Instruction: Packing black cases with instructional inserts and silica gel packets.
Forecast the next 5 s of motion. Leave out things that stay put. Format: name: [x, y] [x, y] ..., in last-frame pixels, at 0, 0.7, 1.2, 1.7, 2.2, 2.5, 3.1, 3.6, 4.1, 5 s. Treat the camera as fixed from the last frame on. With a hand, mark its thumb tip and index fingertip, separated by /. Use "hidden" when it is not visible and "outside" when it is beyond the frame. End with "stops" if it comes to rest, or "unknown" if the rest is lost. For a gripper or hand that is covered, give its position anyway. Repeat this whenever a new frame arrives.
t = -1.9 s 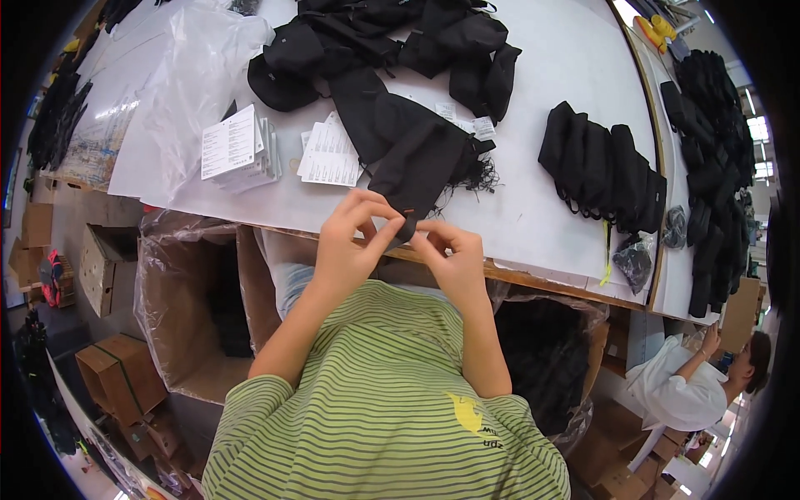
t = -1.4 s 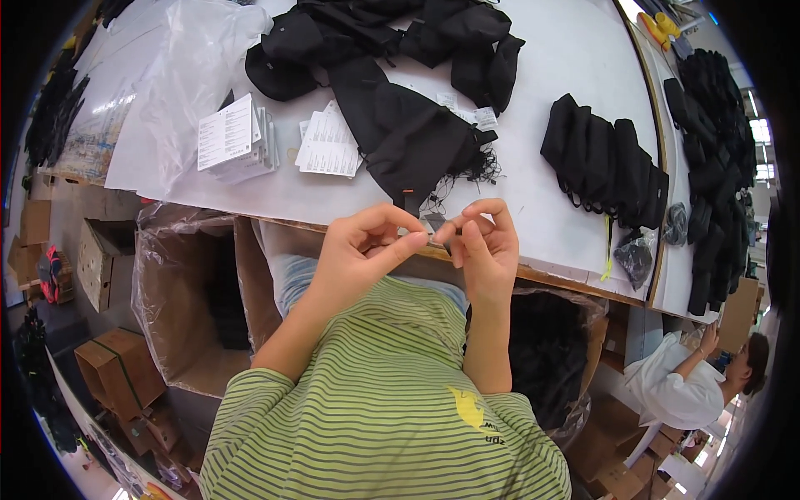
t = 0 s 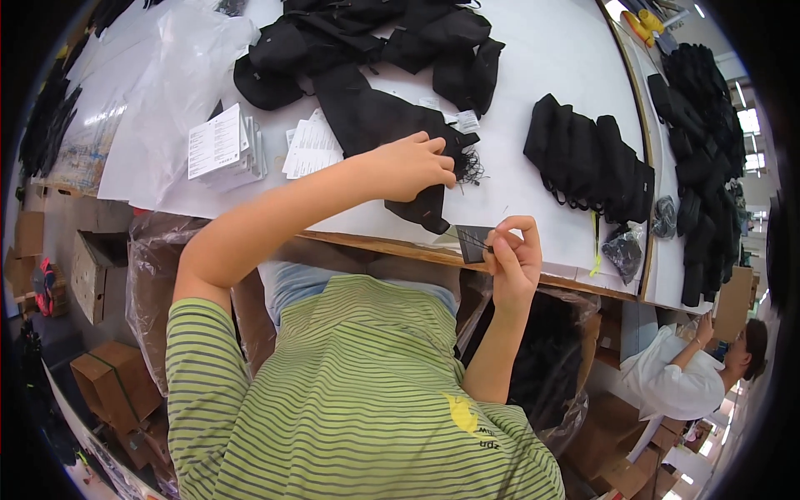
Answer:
black zippered fabric case: [419, 190] [441, 200] [429, 197] [415, 200] [390, 206] [380, 209] [377, 212] [370, 234] [385, 238] [399, 278]
black and white instruction tag: [475, 244] hidden hidden hidden hidden hidden hidden [478, 236] [541, 238] hidden
left hand: [418, 179]/[447, 183] [414, 204]/[424, 186] [399, 205]/[410, 186] [378, 235]/[396, 220] [360, 236]/[378, 213] [359, 239]/[377, 220] [354, 225]/[362, 205] [364, 252]/[368, 221] [364, 246]/[359, 227] [394, 296]/[393, 278]
right hand: [497, 237]/[501, 226] [469, 205]/[467, 191] [458, 206]/[455, 191] [464, 190]/[461, 175] [446, 217]/[441, 201] [434, 222]/[430, 205] [420, 238]/[428, 195] [475, 238]/[481, 206] [540, 247]/[538, 239] [414, 288]/[425, 285]

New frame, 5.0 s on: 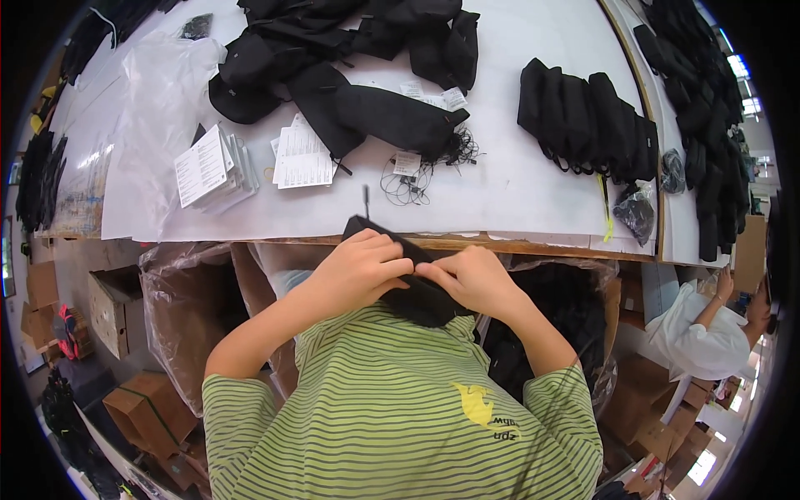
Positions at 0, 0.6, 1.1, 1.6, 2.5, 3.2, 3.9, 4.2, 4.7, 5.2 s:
black zippered fabric case: [402, 272] [418, 255] [407, 269] [417, 226] [395, 237] [343, 203] [353, 210] [346, 210] [346, 211] [348, 201]
white silica gel packet: [406, 162] [406, 162] [408, 160] [423, 214] hidden hidden hidden hidden hidden hidden
left hand: [401, 291]/[398, 273] [399, 160]/[397, 151] [405, 167]/[411, 134] [389, 200]/[388, 168] [409, 239]/[403, 218] [341, 191]/[351, 185] [362, 202]/[361, 193] [357, 204]/[359, 193] [362, 206]/[361, 195] [330, 205]/[353, 185]
right hand: [421, 280]/[432, 275] [453, 285]/[465, 277] [449, 290]/[458, 283] [455, 250]/[464, 243] [452, 185]/[458, 174] [405, 263]/[408, 238] [424, 214]/[423, 215] [421, 218]/[422, 219] [412, 229]/[415, 226] [400, 250]/[402, 225]

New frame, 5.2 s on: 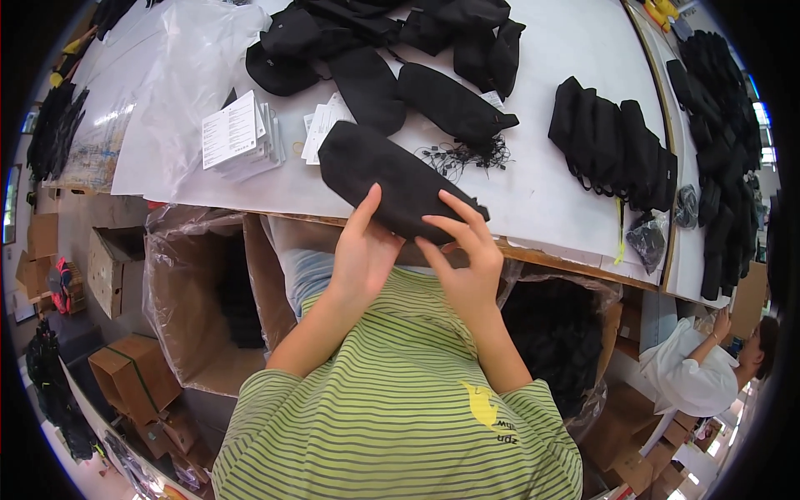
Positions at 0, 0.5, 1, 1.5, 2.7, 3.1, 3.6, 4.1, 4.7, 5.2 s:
black zippered fabric case: [394, 181] [484, 180] [666, 159] stops
black and white instruction tag: [319, 131] [319, 131] [319, 131] [337, 135] [395, 195] [387, 198] [383, 188] [382, 189] [372, 191] [373, 199]
thin black tag string: hidden hidden hidden hidden [425, 185] [405, 188] [402, 188] [400, 192] [398, 189] [403, 197]
left hand: [364, 186]/[387, 171] [349, 187]/[355, 176] [388, 205]/[390, 201] [331, 139]/[309, 123] [380, 204]/[403, 193] [395, 196]/[399, 191] [391, 194]/[393, 187] [396, 195]/[392, 191] [381, 192]/[382, 169] [396, 205]/[393, 194]
right hand: [426, 242]/[433, 217] [526, 200]/[532, 185] [648, 173]/[659, 173] [522, 159]/[527, 158] [422, 188]/[418, 149] [411, 194]/[420, 153] [404, 196]/[411, 168] [406, 196]/[410, 168] [408, 194]/[411, 188] [406, 195]/[411, 171]

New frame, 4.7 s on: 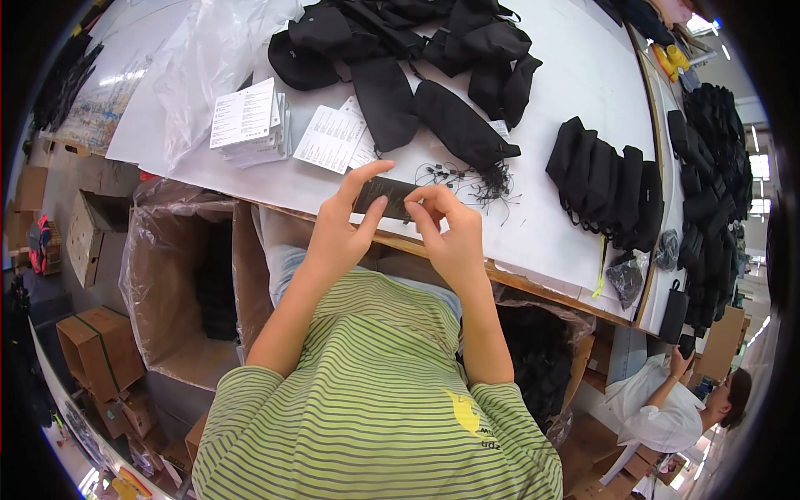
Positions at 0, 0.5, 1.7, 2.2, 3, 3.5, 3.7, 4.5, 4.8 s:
black zippered fabric case: [461, 125] [461, 125] [461, 125] [461, 125] [447, 136] [410, 160] [409, 161] [408, 182] [418, 184]
black and white instruction tag: [388, 199] [390, 207] [389, 240] [414, 232] [463, 238] [442, 227] [439, 226] [423, 226] [421, 243]
thin black tag string: [402, 200] [407, 209] [406, 218] [424, 211] [475, 235] [432, 232] [422, 232] [396, 223] [425, 228]
left hand: [386, 201]/[390, 179] [399, 215]/[397, 205] [386, 227]/[393, 217] [418, 204]/[417, 207] [467, 186]/[466, 177] [374, 237]/[394, 231] [374, 237]/[392, 230] [381, 218]/[377, 212] [380, 219]/[383, 219]
right hand: [411, 207]/[414, 201] [411, 207]/[419, 185] [411, 219]/[417, 215] [422, 225]/[425, 230] [473, 237]/[472, 244] [436, 237]/[439, 240] [428, 238]/[433, 239] [403, 237]/[408, 229] [456, 233]/[461, 227]

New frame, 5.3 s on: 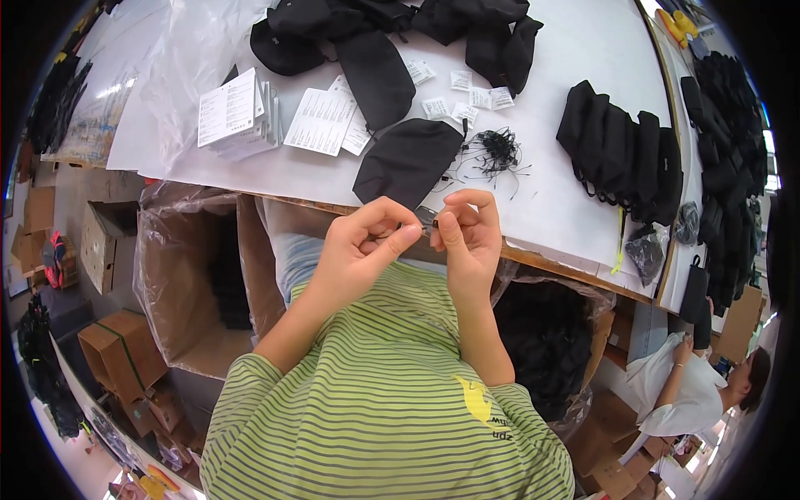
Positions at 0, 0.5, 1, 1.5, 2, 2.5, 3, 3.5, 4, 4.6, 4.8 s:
black zippered fabric case: [408, 162] [408, 162] [408, 162] [426, 178] [425, 182] [414, 186] [418, 187] [440, 172] [430, 269] [431, 250] [429, 257]
black and white instruction tag: [425, 219] [424, 219] [450, 230] [480, 243] [488, 226] [463, 249] [452, 254] [499, 258] [573, 225] [534, 202] [428, 238]
thin black tag string: [428, 226] [425, 220] [454, 223] [476, 241] [508, 249] hidden hidden hidden [526, 247] hidden hidden
left hand: [413, 230]/[410, 230] [417, 229]/[410, 232] [456, 236]/[449, 210] [427, 191]/[456, 189] [404, 173]/[418, 165] [388, 179]/[402, 173] [395, 173]/[410, 165] [420, 170]/[427, 159] [407, 295]/[401, 279] [398, 276]/[400, 258] [412, 264]/[414, 251]
right hand: [440, 217]/[449, 200] [426, 223]/[436, 211] [460, 227]/[472, 211] [501, 232]/[515, 217] [544, 241]/[547, 234] [522, 224]/[512, 225] [439, 283]/[452, 241] [495, 268]/[512, 232] [577, 230]/[570, 229] [525, 205]/[538, 242] [446, 256]/[453, 254]

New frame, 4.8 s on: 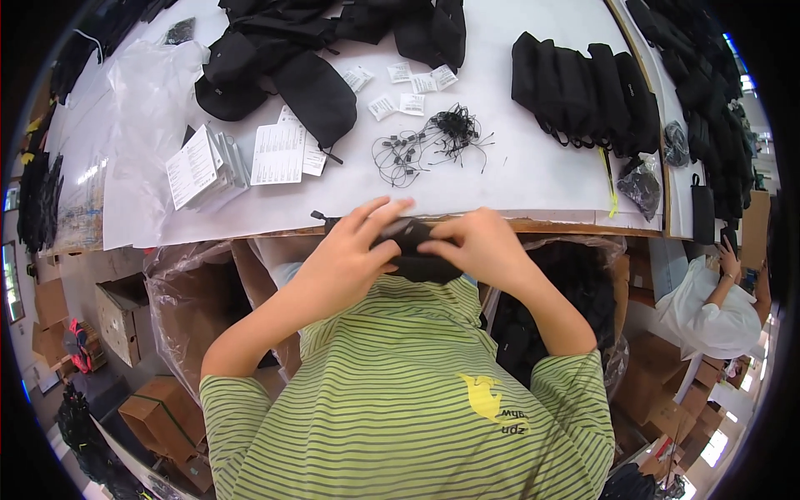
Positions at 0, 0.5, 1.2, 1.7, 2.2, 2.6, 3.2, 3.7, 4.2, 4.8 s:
black zippered fabric case: [410, 252] [402, 256] [426, 181] [424, 183] [381, 154] [394, 217] [347, 183] [328, 175] [309, 171] [294, 177]
left hand: [394, 263]/[392, 250] [393, 124]/[390, 104] [416, 192]/[412, 177] [423, 200]/[424, 191] [395, 181]/[378, 150] [405, 221]/[402, 195] [335, 167]/[357, 167] [314, 162]/[329, 155] [309, 166]/[304, 151] [275, 175]/[285, 160]
right hand: [428, 247]/[436, 243] [436, 287]/[444, 271] [456, 207]/[461, 197] [454, 203]/[466, 188] [439, 209]/[448, 206] [425, 151]/[426, 131] [392, 249]/[397, 240] [383, 255]/[394, 231] [391, 235]/[395, 229] [383, 252]/[388, 237]

